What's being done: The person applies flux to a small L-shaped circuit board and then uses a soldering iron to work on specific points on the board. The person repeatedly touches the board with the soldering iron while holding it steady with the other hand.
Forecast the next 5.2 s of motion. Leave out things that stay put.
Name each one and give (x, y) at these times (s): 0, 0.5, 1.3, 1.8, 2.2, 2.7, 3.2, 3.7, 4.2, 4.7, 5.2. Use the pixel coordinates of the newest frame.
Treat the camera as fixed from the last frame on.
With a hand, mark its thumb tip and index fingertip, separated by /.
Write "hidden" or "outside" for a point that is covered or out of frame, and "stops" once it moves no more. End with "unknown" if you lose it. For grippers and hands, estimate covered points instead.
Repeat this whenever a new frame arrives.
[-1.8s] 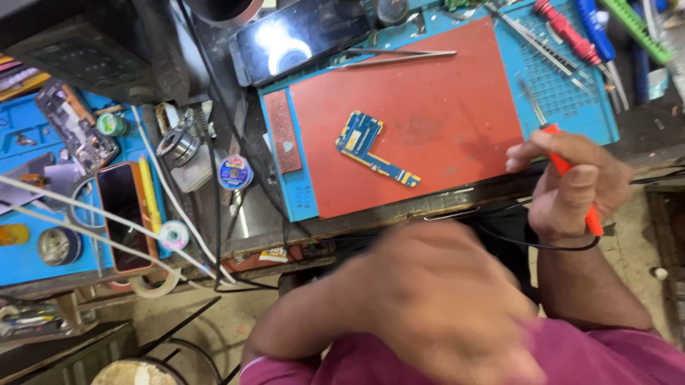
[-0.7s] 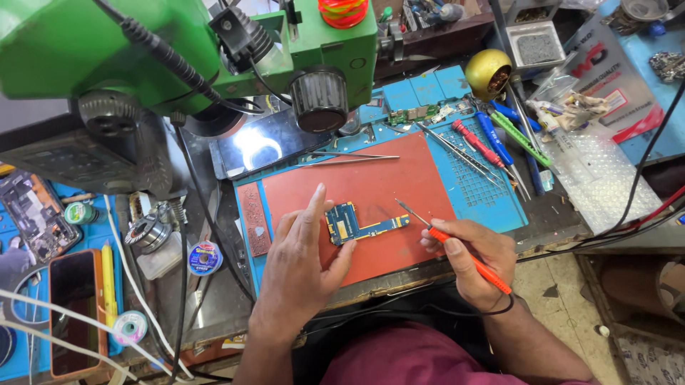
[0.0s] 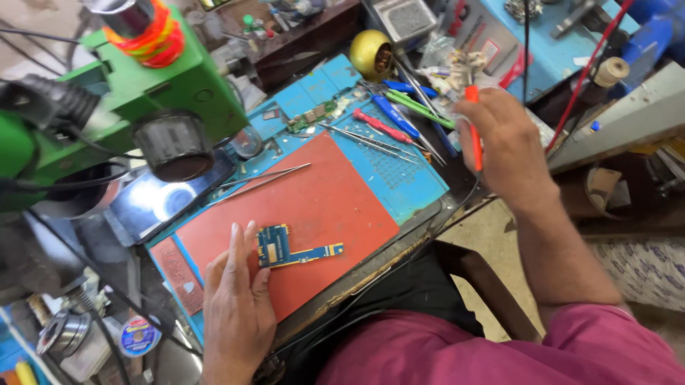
blue L-shaped circuit board: (284, 249) (273, 252) (259, 248) (255, 248) (255, 248) (251, 249) (247, 249) (248, 249) (263, 257) (264, 255) (265, 251)
orange-handled soldering iron: (473, 115) (480, 121) (368, 195) (359, 196) (360, 195) (355, 195) (352, 194) (352, 191) (406, 193) (444, 119) (356, 251)
clear flux syringe: (448, 95) (458, 99) (349, 206) (346, 207) (346, 207) (342, 206) (338, 204) (335, 203) (364, 193) (423, 99) (408, 109)
left hand: (267, 270)/(240, 222) (267, 275)/(223, 224) (258, 264)/(206, 220) (252, 262)/(200, 218) (254, 259)/(201, 218) (251, 262)/(197, 219) (247, 264)/(194, 219) (250, 265)/(196, 220) (258, 274)/(200, 227) (261, 276)/(200, 230) (256, 268)/(211, 219)
right hand: (460, 125)/(458, 107) (461, 120)/(466, 108) (349, 211)/(362, 198) (342, 210)/(355, 202) (344, 209)/(358, 202) (339, 206)/(352, 201) (335, 206)/(349, 200) (336, 204)/(349, 198) (381, 198)/(400, 190) (418, 125)/(438, 119) (345, 253)/(338, 238)

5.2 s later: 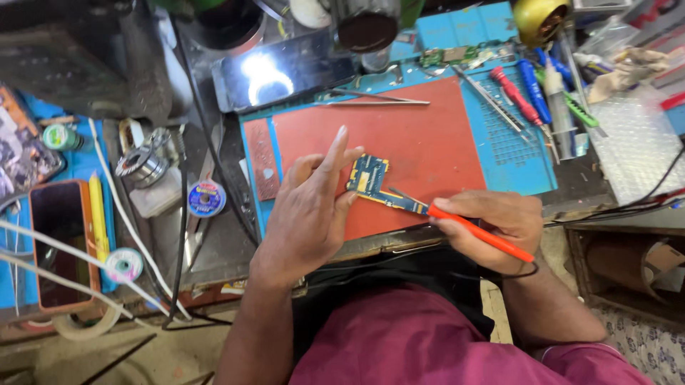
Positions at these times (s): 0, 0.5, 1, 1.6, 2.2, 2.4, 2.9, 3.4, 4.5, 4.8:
blue L-shaped circuit board: (375, 183) (368, 175) (364, 170) (363, 168) (362, 166) (363, 167) (363, 167) (363, 167) (374, 166) (375, 161)
orange-handled soldering iron: (460, 222) (445, 197) (438, 193) (437, 191) (436, 190) (436, 192) (433, 196) (433, 201) (446, 196) (449, 198)
left hand: (353, 197)/(341, 128) (345, 189)/(340, 121) (343, 184)/(340, 118) (342, 181)/(341, 119) (342, 182)/(338, 117) (342, 183)/(339, 118) (343, 183)/(340, 118) (344, 183)/(341, 117) (353, 179)/(344, 115) (351, 177)/(346, 113)
right hand: (446, 220)/(446, 201) (424, 193)/(424, 181) (419, 190)/(418, 175) (419, 191)/(416, 174) (419, 194)/(415, 175) (419, 194)/(415, 174) (415, 196)/(413, 177) (414, 198)/(412, 180) (421, 192)/(419, 176) (421, 194)/(420, 177)

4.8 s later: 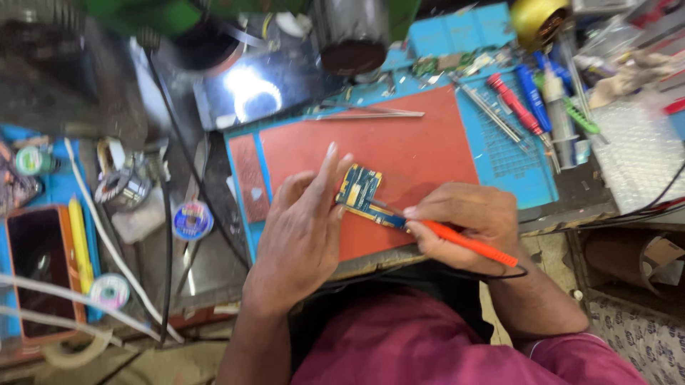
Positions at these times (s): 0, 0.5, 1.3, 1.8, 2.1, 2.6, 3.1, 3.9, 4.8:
orange-handled soldering iron: (443, 232) (432, 235) (435, 238) (437, 233) (439, 225) (435, 228) (435, 228) (445, 208) (474, 200)
right hand: (414, 226)/(413, 209) (404, 230)/(399, 214) (405, 232)/(402, 216) (411, 228)/(409, 214) (409, 223)/(407, 207) (408, 223)/(404, 207) (408, 219)/(406, 204) (415, 203)/(415, 190) (454, 181)/(448, 176)

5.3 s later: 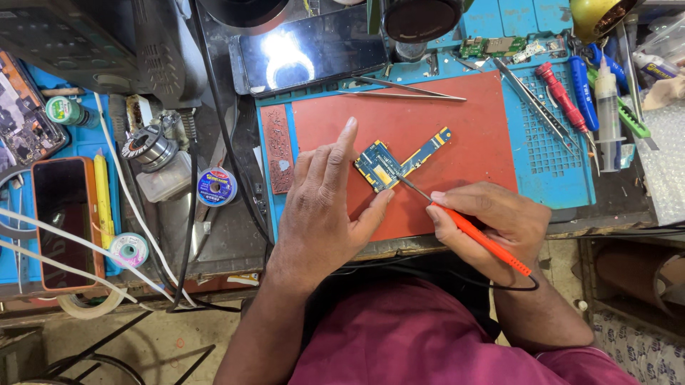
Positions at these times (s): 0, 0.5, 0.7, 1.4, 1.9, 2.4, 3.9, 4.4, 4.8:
orange-handled soldering iron: (462, 224) (460, 221) (460, 220) (457, 220) (453, 222) (451, 216) (443, 215) stops
right hand: (434, 209)/(441, 194) (431, 210)/(437, 195) (430, 209)/(437, 192) (429, 208)/(435, 191) (427, 207)/(432, 192) (423, 205)/(429, 190) (416, 203)/(423, 185) stops

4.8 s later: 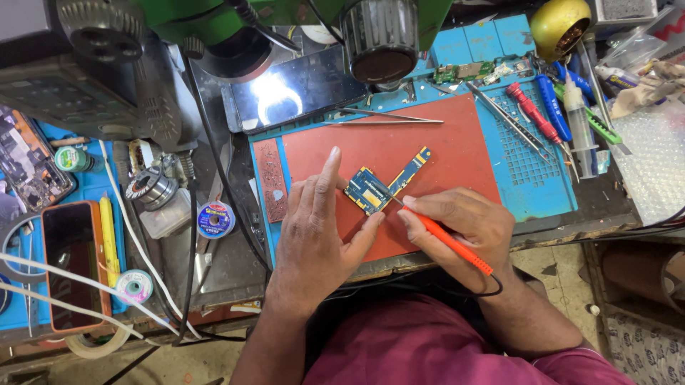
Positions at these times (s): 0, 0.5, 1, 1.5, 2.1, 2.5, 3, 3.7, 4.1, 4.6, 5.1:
orange-handled soldering iron: (432, 227) (431, 225) (425, 226) (424, 226) (431, 230) (439, 233) (454, 231) (459, 238) (455, 237) (453, 238) (446, 238)
right hand: (404, 219)/(410, 202) (404, 218)/(408, 199) (400, 219)/(405, 197) (399, 218)/(404, 197) (402, 221)/(408, 202) (413, 225)/(420, 204) (427, 219)/(429, 201) (432, 222)/(432, 205) (430, 228)/(434, 207) (426, 226)/(427, 209) (420, 227)/(422, 210)

